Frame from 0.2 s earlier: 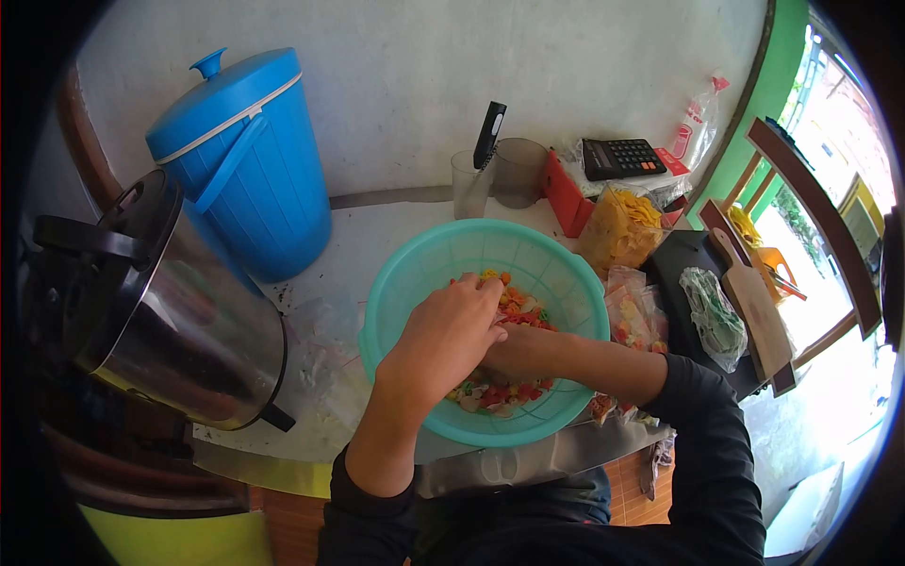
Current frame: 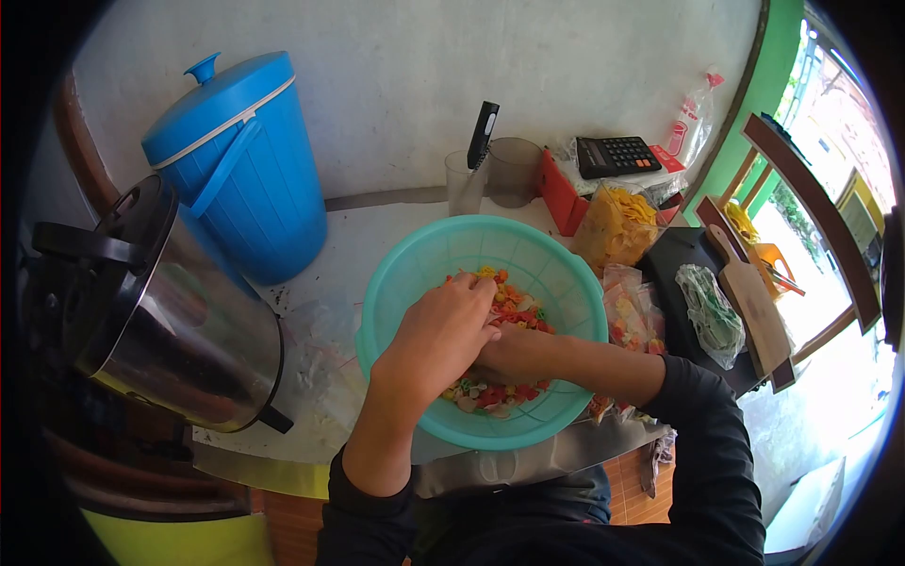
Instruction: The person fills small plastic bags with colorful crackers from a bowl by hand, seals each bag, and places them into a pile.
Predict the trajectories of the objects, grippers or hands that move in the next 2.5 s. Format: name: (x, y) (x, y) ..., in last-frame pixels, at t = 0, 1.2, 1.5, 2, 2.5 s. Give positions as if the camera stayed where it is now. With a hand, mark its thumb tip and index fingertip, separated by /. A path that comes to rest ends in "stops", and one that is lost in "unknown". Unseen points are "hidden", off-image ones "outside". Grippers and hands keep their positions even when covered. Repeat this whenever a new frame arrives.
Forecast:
handful of colorful crackers: hidden (538, 304) (515, 295) hidden hidden
left hand: (494, 332)/(485, 299) (509, 333)/(506, 297) (513, 325)/(522, 274) (504, 321)/(521, 267) (516, 316)/(526, 265)
right hand: (476, 379)/(460, 365) (523, 318)/(514, 301) (523, 316)/(517, 299) (517, 312)/(510, 297) (529, 303)/(521, 293)

